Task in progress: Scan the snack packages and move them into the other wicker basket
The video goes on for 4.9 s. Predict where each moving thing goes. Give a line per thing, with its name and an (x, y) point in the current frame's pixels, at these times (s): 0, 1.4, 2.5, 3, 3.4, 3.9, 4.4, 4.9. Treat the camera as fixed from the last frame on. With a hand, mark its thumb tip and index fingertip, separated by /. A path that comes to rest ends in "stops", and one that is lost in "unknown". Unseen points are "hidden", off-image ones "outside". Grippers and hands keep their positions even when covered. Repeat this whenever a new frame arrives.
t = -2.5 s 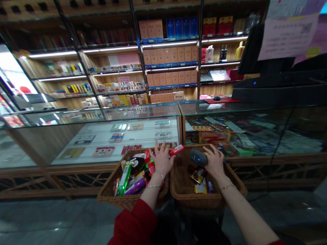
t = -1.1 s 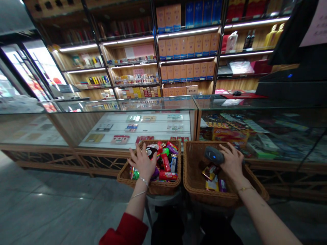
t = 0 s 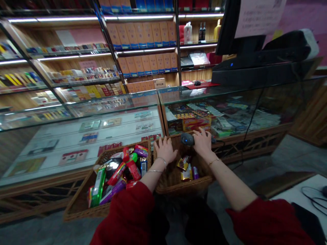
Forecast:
gray handheld barcode scanner: (189, 140) (192, 139) (191, 139) (187, 137) (178, 145) stops
gold and maroon snack packet: (182, 164) (181, 155) (182, 152) (165, 142) (162, 143) stops
left hand: (177, 151)/(170, 139) (179, 162)/(175, 155) (180, 159)/(175, 150) (163, 150)/(160, 137) (158, 151)/(156, 138) stops
right hand: (196, 141)/(192, 138) (199, 139)/(196, 138) (199, 141)/(194, 139) (195, 142)/(190, 137) (186, 147)/(182, 143) stops

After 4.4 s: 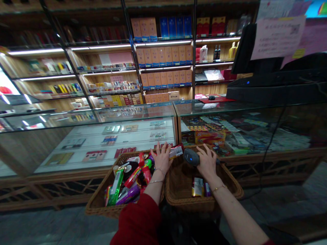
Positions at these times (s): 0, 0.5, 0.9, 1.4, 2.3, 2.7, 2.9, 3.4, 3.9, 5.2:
gray handheld barcode scanner: (192, 157) (192, 157) (192, 157) (192, 157) (193, 155) (192, 152) (191, 151) (181, 152) (174, 155) (182, 153)
gold and maroon snack packet: (176, 152) (176, 152) (176, 152) (177, 152) (176, 151) (175, 149) (174, 147) (162, 149) (146, 157) hidden
right hand: (200, 160)/(195, 156) (200, 160)/(195, 155) (200, 160)/(195, 156) (200, 160)/(195, 156) (200, 159)/(196, 154) (201, 158)/(196, 152) (200, 156)/(194, 150) (190, 156)/(185, 151) (182, 157)/(177, 153) (191, 157)/(186, 151)

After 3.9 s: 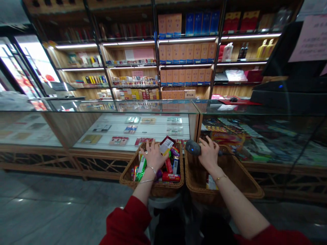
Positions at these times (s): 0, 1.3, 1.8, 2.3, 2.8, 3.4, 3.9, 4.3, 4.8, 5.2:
gray handheld barcode scanner: (194, 148) (201, 147) (215, 149) (219, 151) (222, 153) (222, 152) (223, 147) (220, 146) (210, 152) (211, 153)
gold and maroon snack packet: (166, 146) hidden (155, 152) stops
gold and maroon snack packet: (211, 182) (211, 182) (211, 182) (211, 182) (211, 182) (214, 182) (210, 165) (204, 154) (198, 149) (198, 149)
left hand: (167, 153)/(160, 144) (178, 151)/(166, 140) (200, 155)/(190, 140) (207, 166)/(201, 151) (210, 176)/(211, 168) (206, 185)/(213, 171) (206, 172)/(212, 154) (201, 161)/(203, 142) (196, 157)/(197, 140) (195, 158)/(196, 140)
right hand: (202, 151)/(197, 146) (210, 151)/(205, 146) (225, 154)/(219, 148) (229, 152)/(223, 150) (230, 152)/(227, 151) (231, 153)/(226, 151) (232, 151)/(228, 147) (229, 150)/(224, 146) (220, 155)/(214, 150) (221, 157)/(214, 151)

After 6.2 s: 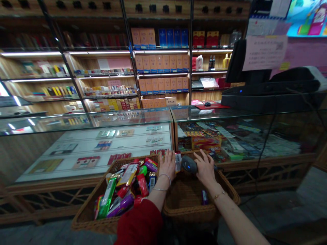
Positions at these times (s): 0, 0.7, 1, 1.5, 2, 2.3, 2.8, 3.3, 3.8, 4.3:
gray handheld barcode scanner: (190, 165) (190, 165) (189, 165) (190, 165) (190, 163) (191, 162) (185, 160) (178, 162) (175, 165) (175, 166)
gold and maroon snack packet: (178, 162) (178, 162) (178, 162) (178, 162) (178, 161) (178, 160) (171, 160) (159, 163) (150, 172) (151, 178)
left hand: (175, 171)/(174, 152) (174, 172)/(174, 152) (175, 172)/(174, 153) (175, 172)/(175, 152) (176, 172)/(175, 152) (177, 171)/(174, 150) (170, 172)/(166, 150) (157, 177)/(152, 152) (144, 191)/(143, 160) (150, 197)/(145, 163)
right hand: (200, 169)/(193, 163) (200, 169)/(193, 164) (199, 169)/(193, 164) (200, 168)/(194, 163) (200, 167)/(194, 162) (200, 166)/(194, 161) (194, 165)/(188, 159) (187, 166)/(181, 161) (185, 169)/(179, 163) (185, 170)/(180, 163)

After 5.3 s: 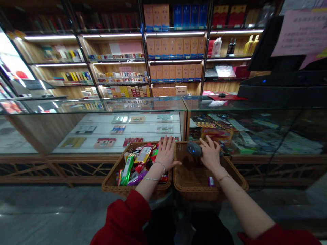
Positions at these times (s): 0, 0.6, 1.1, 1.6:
gray handheld barcode scanner: (195, 149) (205, 149) (209, 150) (211, 149)
left hand: (181, 164)/(174, 140) (193, 162)/(190, 141) (197, 165)/(197, 148) (206, 187)/(212, 175)
right hand: (204, 154)/(199, 148) (215, 153)/(210, 148) (217, 151)/(214, 149) (218, 150)/(215, 148)

